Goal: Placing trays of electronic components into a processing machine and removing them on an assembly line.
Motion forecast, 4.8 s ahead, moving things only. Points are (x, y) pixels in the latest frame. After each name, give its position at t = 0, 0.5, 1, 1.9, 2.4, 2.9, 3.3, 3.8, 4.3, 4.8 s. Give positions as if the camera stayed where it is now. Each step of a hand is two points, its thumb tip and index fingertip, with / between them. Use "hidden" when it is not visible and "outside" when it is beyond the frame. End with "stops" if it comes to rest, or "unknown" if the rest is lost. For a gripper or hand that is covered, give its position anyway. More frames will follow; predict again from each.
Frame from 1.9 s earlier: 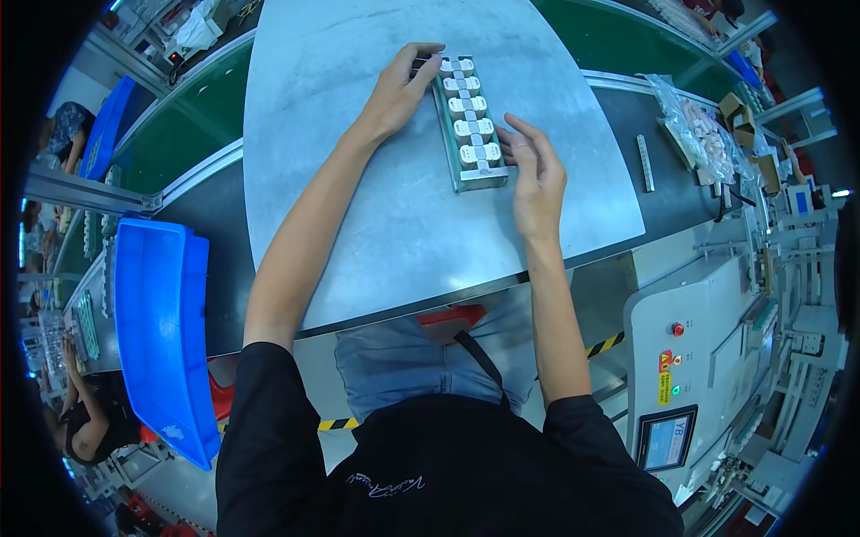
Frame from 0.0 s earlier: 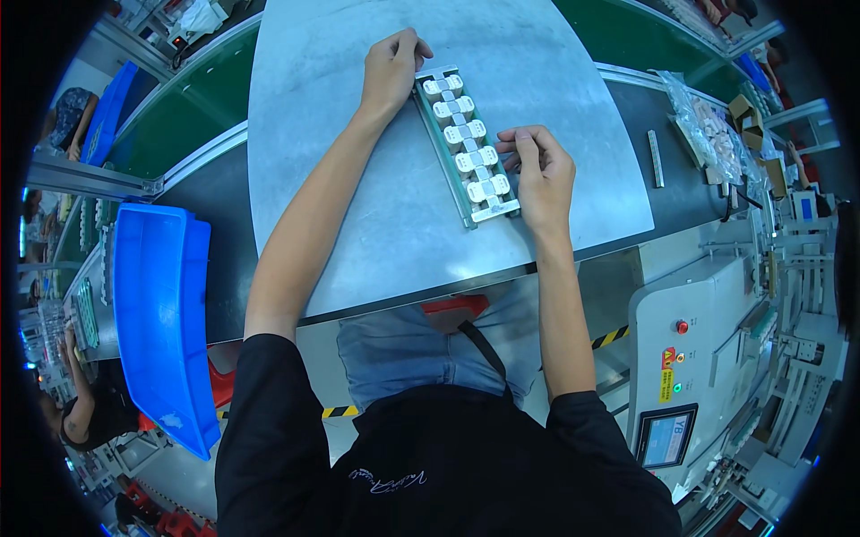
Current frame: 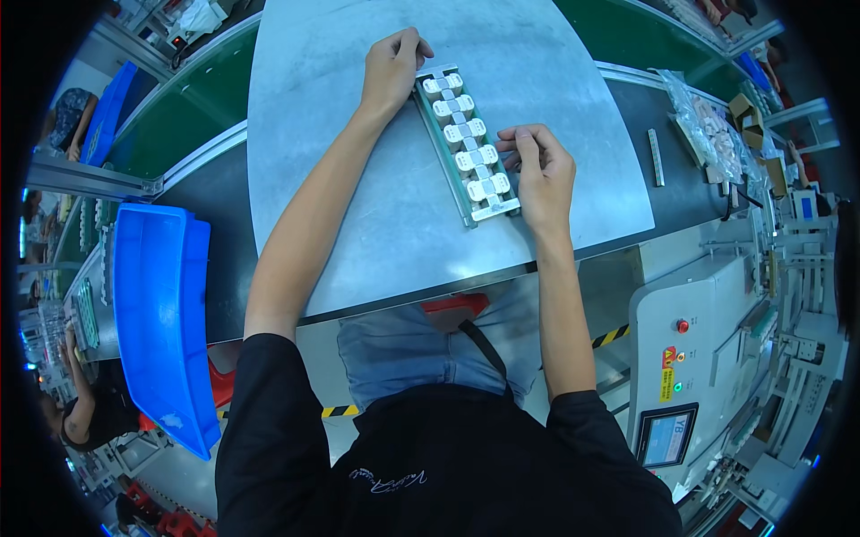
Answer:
left hand: (414, 32)/(427, 56) (422, 36)/(421, 64) (422, 37)/(421, 63) (420, 38)/(424, 62) (419, 38)/(423, 59) (418, 38)/(422, 59) (418, 39)/(421, 61) (420, 37)/(419, 59) (412, 30)/(410, 55) (412, 25)/(411, 49)

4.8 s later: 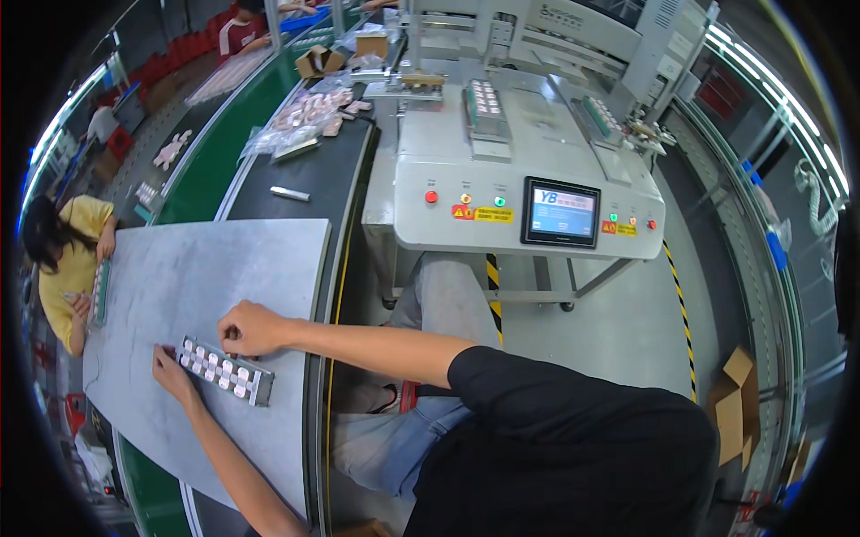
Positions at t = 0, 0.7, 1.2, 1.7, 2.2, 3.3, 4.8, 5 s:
green tray of white components: (485, 109) (485, 109) (485, 109) (487, 110) (504, 131) (258, 429) (144, 488) (148, 474)
left hand: (155, 344)/(171, 352) (157, 348)/(172, 357) (157, 353)/(172, 361) (156, 351)/(172, 359) (149, 363)/(164, 364) (295, 411)/(271, 427) (144, 474)/(146, 494) (142, 401)/(146, 397)
right hand: (229, 346)/(231, 347) (232, 352)/(236, 350) (283, 276)/(283, 282) (474, 113)/(501, 94) (506, 150)/(525, 123) (306, 397)/(259, 363) (271, 289)/(267, 291) (269, 289)/(264, 291)

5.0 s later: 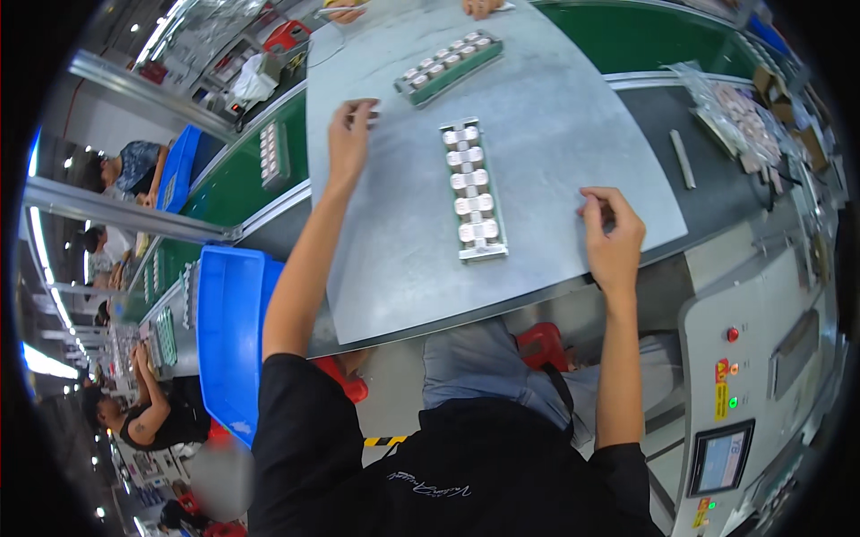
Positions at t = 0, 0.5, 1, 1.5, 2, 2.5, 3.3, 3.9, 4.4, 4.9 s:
green tray of white components: (473, 189) (504, 208) (583, 279) (685, 350) (783, 401) (794, 372) (799, 365) (809, 352) (811, 356) (818, 379)
left hand: (358, 104)/(366, 104) (473, 124)/(494, 128) (508, 137)/(528, 141) (499, 133)/(520, 149) (500, 133)/(516, 155) (499, 132)/(515, 156) (501, 134)/(517, 157) stops
right hand: (592, 200)/(586, 194) (512, 296)/(583, 236) (558, 325)/(619, 285) (670, 413)/(691, 383) (762, 423)/(767, 425) (765, 367)/(781, 401) (767, 388)/(784, 395) (787, 354)/(810, 377) (780, 365)/(803, 385) (707, 402)/(733, 404)

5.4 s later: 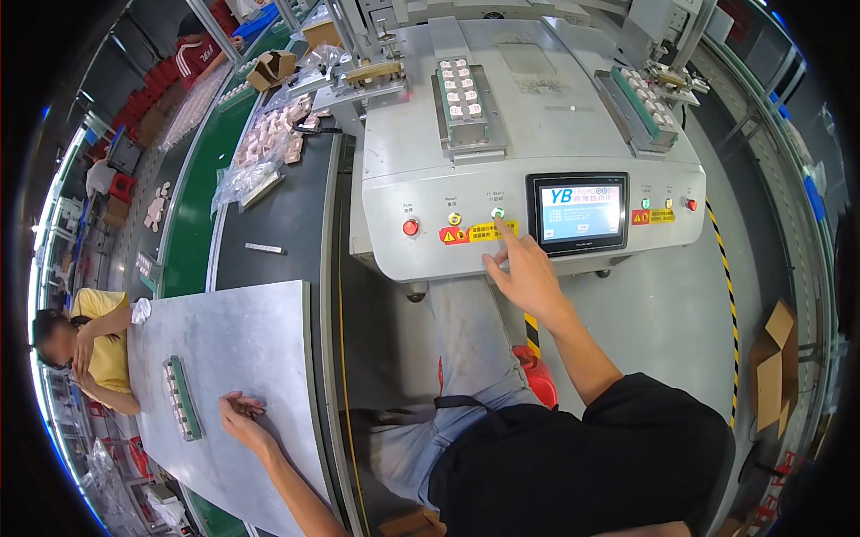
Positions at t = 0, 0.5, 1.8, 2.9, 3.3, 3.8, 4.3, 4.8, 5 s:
green tray of white components: (642, 105) (642, 105) (627, 142) (221, 530) (223, 524) (225, 526) outside stops
green tray of white components: (181, 397) (181, 397) (181, 397) (181, 397) (181, 397) (181, 397) (181, 394) (238, 395) (238, 400)
left hand: (220, 399)/(240, 394) (220, 399)/(240, 395) (220, 403)/(239, 395) (228, 515)/(232, 514) (227, 516)/(229, 536) (228, 518)/(232, 535) (202, 410)/(182, 413) (235, 398)/(252, 412) (220, 412)/(241, 410)
right hand: (490, 261)/(500, 220) (578, 174)/(589, 155) (628, 178)/(646, 145) (262, 427)/(235, 407) (266, 414)/(249, 401) (266, 409)/(247, 394) (259, 406)/(250, 400) (247, 402)/(243, 372) (267, 412)/(238, 370)

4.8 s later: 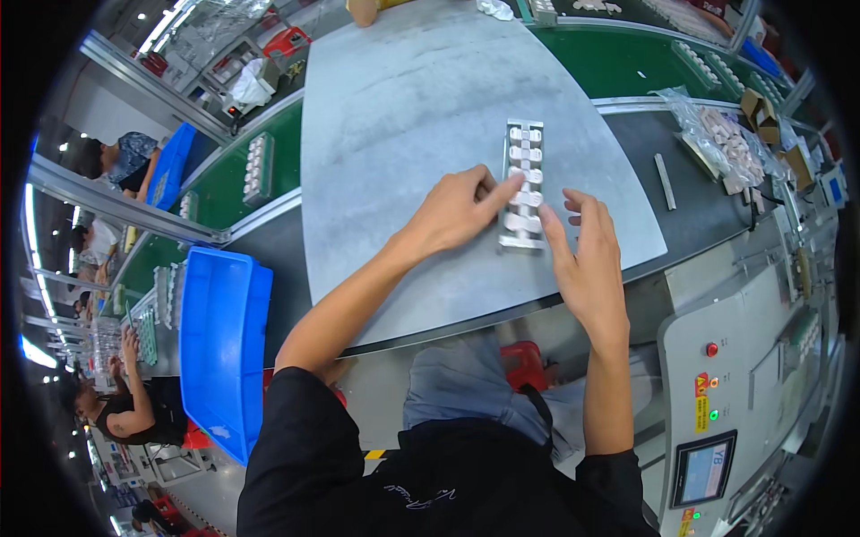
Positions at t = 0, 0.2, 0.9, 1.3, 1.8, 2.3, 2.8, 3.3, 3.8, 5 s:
green tray of white components: (523, 185) (529, 193) (557, 245) (644, 339) (754, 496) (752, 500) (762, 489) (763, 488) (771, 477) (771, 477)
left hand: (516, 180)/(484, 194) (474, 153)/(481, 179) (462, 149)/(473, 173) (458, 151)/(466, 170) (451, 146)/(457, 164) (443, 147)/(451, 161) (439, 147)/(447, 158) (440, 148)/(447, 159) (442, 147)/(449, 158) (472, 159)/(476, 173)
right hand: (544, 216)/(569, 197) (521, 234)/(568, 189) (554, 302)/(594, 249) (624, 388)/(665, 346) (736, 499)/(745, 517) (735, 504)/(742, 527) (748, 493)/(754, 518) (748, 499)/(750, 519) (688, 508)/(693, 514) outside/(654, 528)

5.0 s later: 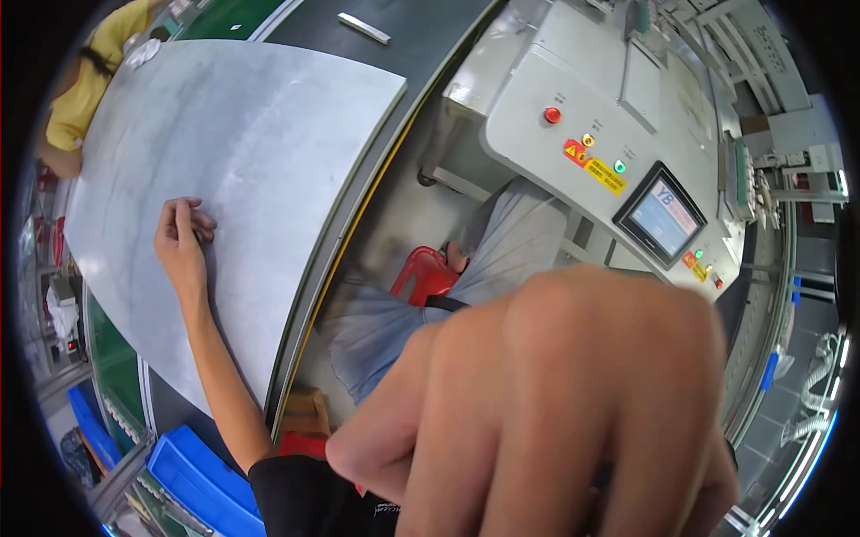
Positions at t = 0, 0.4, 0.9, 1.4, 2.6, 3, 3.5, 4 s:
right hand: (620, 520)/(622, 450) (502, 531)/(504, 442) (279, 59)/(291, 75) (346, 21)/(365, 10) (320, 36)/(329, 6) (325, 17)/(331, 12) (321, 15)/(335, 13) (323, 14)/(339, 16)

